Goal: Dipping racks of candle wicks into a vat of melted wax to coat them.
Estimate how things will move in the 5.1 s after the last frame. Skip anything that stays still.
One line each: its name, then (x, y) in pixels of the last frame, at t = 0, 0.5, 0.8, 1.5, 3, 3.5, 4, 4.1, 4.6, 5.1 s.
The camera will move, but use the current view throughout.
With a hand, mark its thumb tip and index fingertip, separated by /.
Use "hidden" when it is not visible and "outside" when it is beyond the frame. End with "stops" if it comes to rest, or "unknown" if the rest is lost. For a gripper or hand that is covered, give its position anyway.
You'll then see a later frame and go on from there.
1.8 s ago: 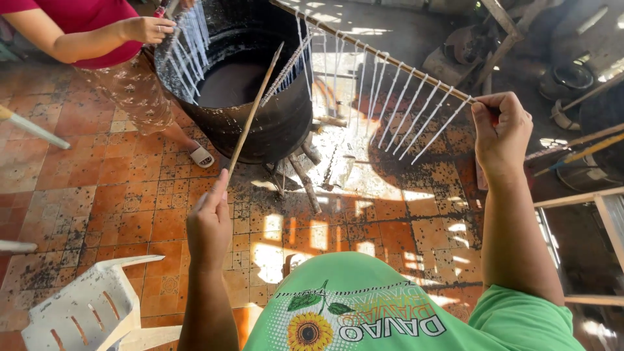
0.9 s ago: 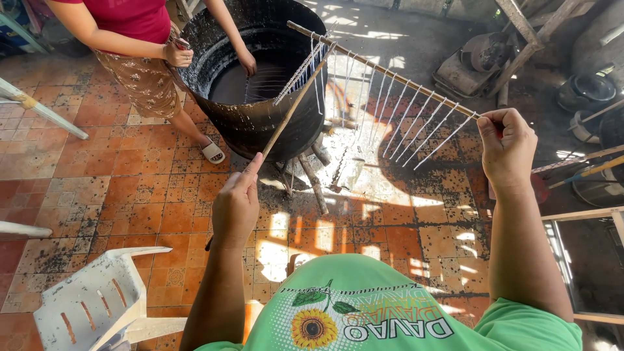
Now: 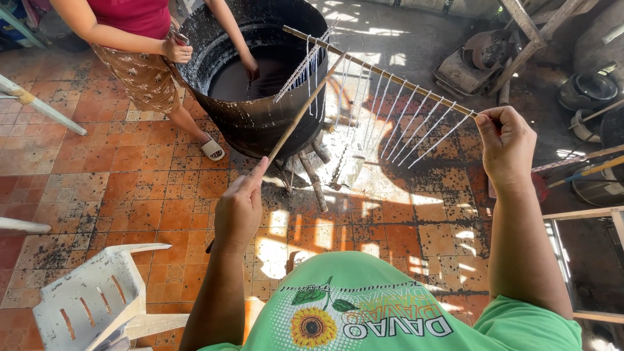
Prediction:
wooden rod with hanging white wicks: (381, 71) (385, 65) (385, 56) (389, 54) (384, 61) (379, 61) (387, 63) (394, 69) (457, 69) (523, 51)
thin bare wooden stick: (281, 144) (282, 141) (290, 151) (272, 166) (274, 128) (282, 127) (251, 80) (258, 69) (393, 27) (491, 5)
left hand: (256, 183)/(264, 160) (256, 184)/(261, 161) (271, 180)/(277, 157) (256, 196)/(261, 177) (250, 172)/(254, 149) (251, 168)/(258, 145) (227, 136)/(230, 116) (236, 124)/(242, 110) (375, 49)/(382, 30) (464, 38)/(474, 17)
right hand: (480, 117)/(481, 122) (486, 112)/(485, 117) (488, 106)/(489, 111) (495, 105)/(495, 110) (483, 111)/(485, 117) (474, 113)/(475, 119) (478, 124)/(478, 132) (483, 129)/(483, 135) (558, 120)/(559, 123) outside/(623, 91)

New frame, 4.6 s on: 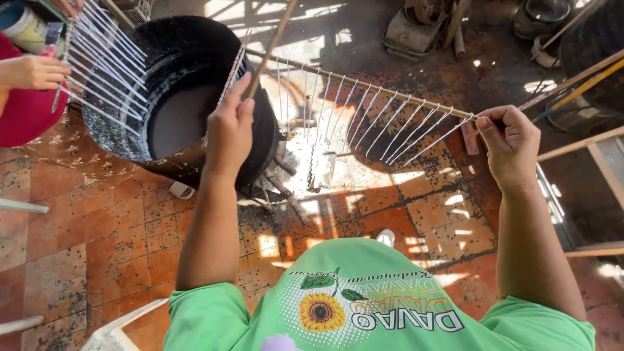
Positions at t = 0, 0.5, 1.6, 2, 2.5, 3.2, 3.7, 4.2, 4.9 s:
wooden rod with hanging white wicks: (359, 84) (423, 42) outside outside outside outside outside outside outside
thin bare wooden stick: (259, 70) (369, 5) outside outside outside outside outside outside outside
left hand: (247, 102)/(248, 76) (352, 51)/(355, 25) outside outside outside outside outside outside outside
right hand: (480, 117)/(481, 122) (547, 53)/(547, 57) outside outside outside outside outside outside outside

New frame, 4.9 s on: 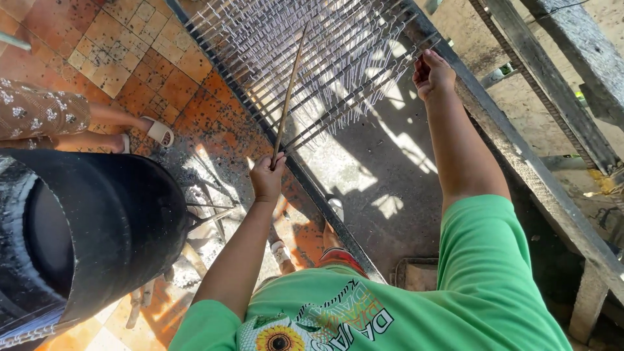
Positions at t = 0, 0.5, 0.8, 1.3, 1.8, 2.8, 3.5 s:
thin bare wooden stick: (289, 96) (297, 97) (298, 99) (291, 98) (265, 110) outside outside
left hand: (282, 159)/(282, 161) (282, 156)/(281, 155) (282, 155)/(280, 155) (280, 155)/(278, 157) (267, 158)/(261, 165) outside outside
right hand: (424, 52)/(428, 52) (423, 51)/(425, 50) (420, 50)/(424, 49) (415, 53)/(417, 52) (431, 111)/(426, 118) outside outside

